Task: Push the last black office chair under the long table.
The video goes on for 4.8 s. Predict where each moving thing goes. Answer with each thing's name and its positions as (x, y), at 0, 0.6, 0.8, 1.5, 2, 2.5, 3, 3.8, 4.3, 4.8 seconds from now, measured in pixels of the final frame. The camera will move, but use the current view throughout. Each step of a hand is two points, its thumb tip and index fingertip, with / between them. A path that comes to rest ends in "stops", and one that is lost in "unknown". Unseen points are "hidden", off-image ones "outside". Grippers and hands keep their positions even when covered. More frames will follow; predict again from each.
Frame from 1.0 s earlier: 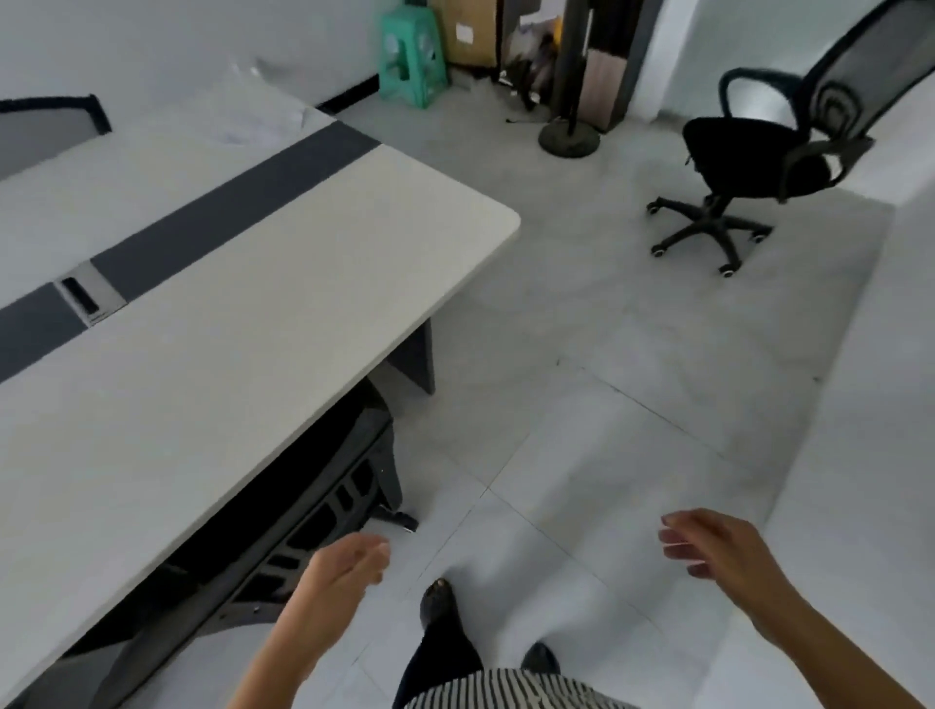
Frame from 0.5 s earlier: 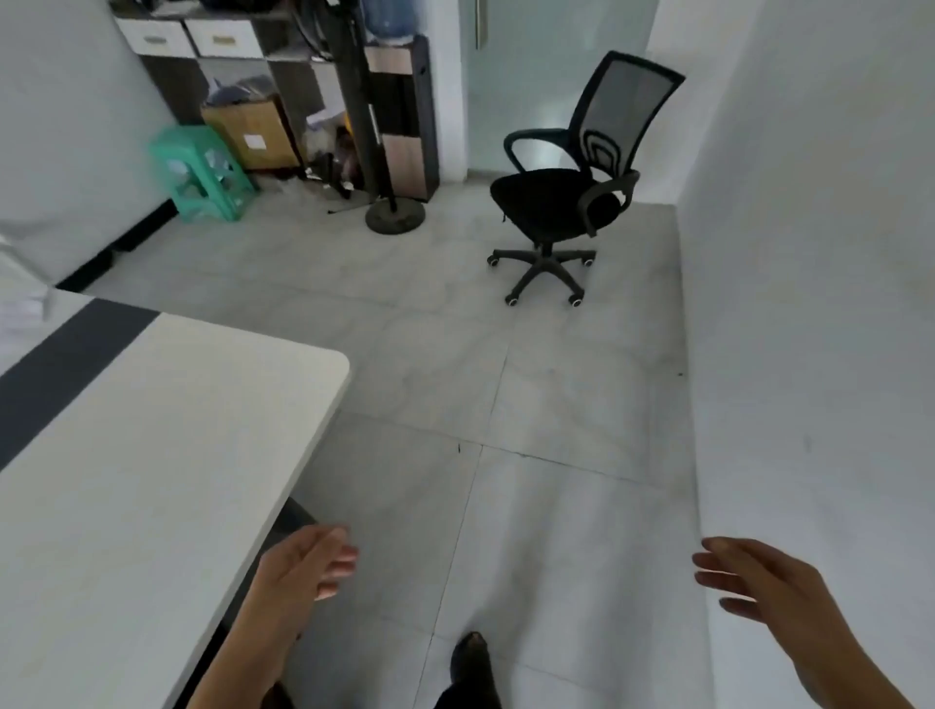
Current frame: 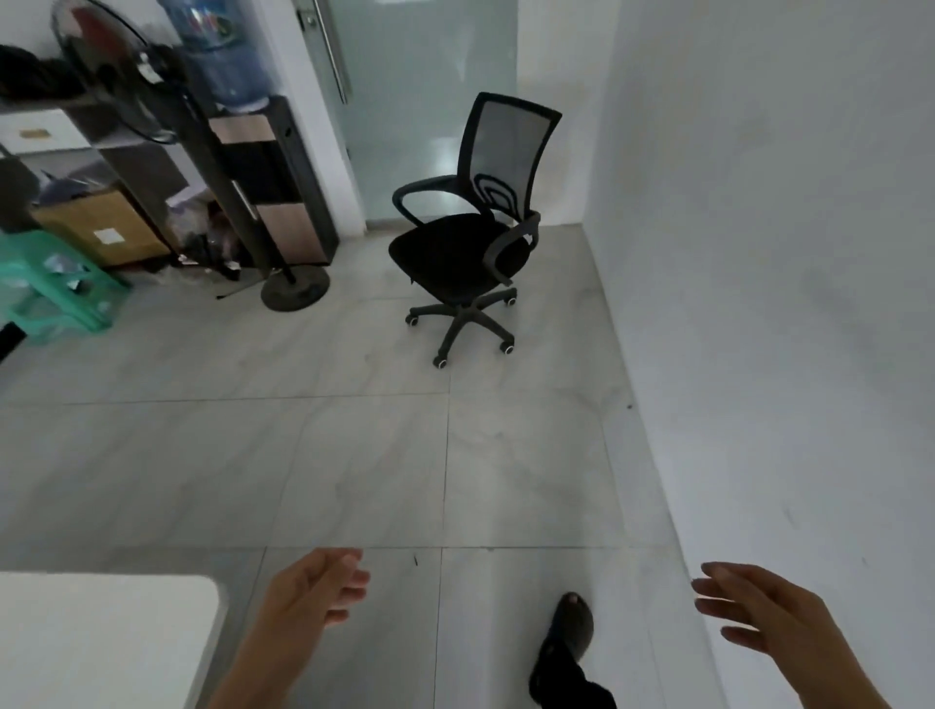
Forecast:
black mesh-back office chair: (475, 234) (475, 234) (475, 234) (475, 234) (475, 234) (473, 236) (478, 238) (448, 267) (410, 288) (363, 305)
left hand: (348, 561)/(364, 562) (429, 300)/(437, 302) (434, 228)/(441, 228) (505, 115)/(509, 120) (527, 92)/(531, 94) (538, 100)/(512, 112) (536, 108)/(511, 113) (502, 142)/(506, 147) (455, 155)/(463, 154) (400, 171)/(406, 167)
right hand: (714, 573)/(699, 573) (632, 260)/(625, 262) (620, 222)/(615, 224) (617, 111)/(613, 113) (585, 73)/(581, 76) (542, 66)/(540, 67) (491, 83)/(486, 86) (471, 119)/(474, 129) (420, 138)/(421, 149) (353, 150)/(356, 163)

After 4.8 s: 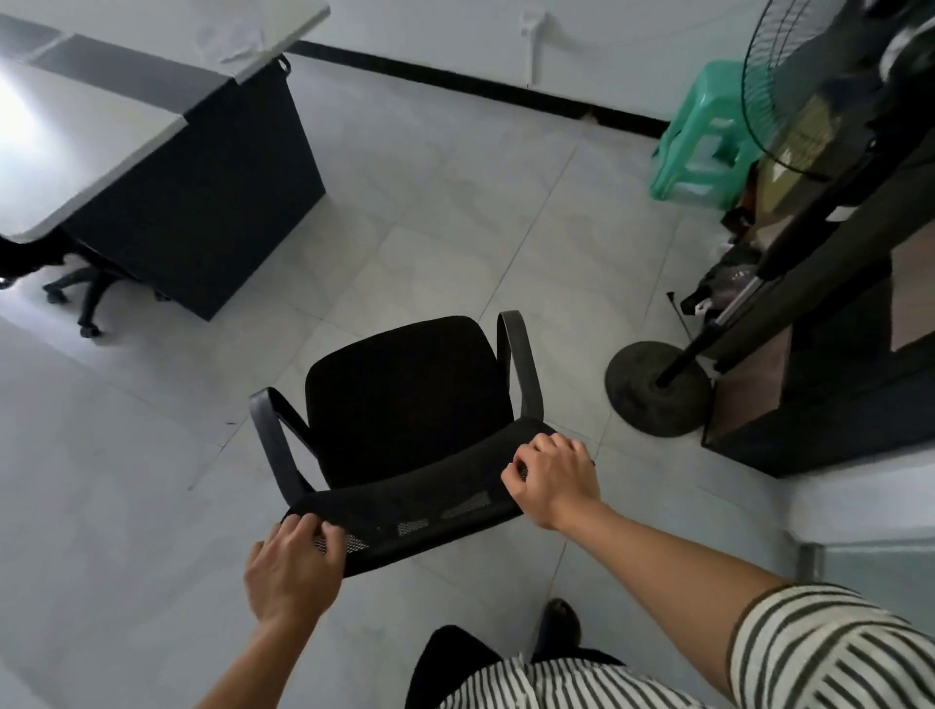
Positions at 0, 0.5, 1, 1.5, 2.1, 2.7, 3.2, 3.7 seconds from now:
black mesh-back office chair: (413, 436) (419, 356) (404, 317) (366, 291) (309, 250) (299, 225) (298, 219) (298, 211)
left hand: (326, 534)/(326, 554) (329, 355)/(328, 367) (369, 271)/(370, 289) (376, 207)/(380, 222) (234, 167)/(238, 188) (196, 134)/(196, 151) (225, 116)/(228, 134) (267, 87)/(273, 101)
right hand: (510, 461)/(521, 468) (482, 322)/(491, 333) (477, 216)/(487, 230) (430, 135)/(440, 149) (334, 123)/(347, 137) (297, 103)/(309, 117) (310, 80)/(318, 91) (315, 41)/(327, 57)

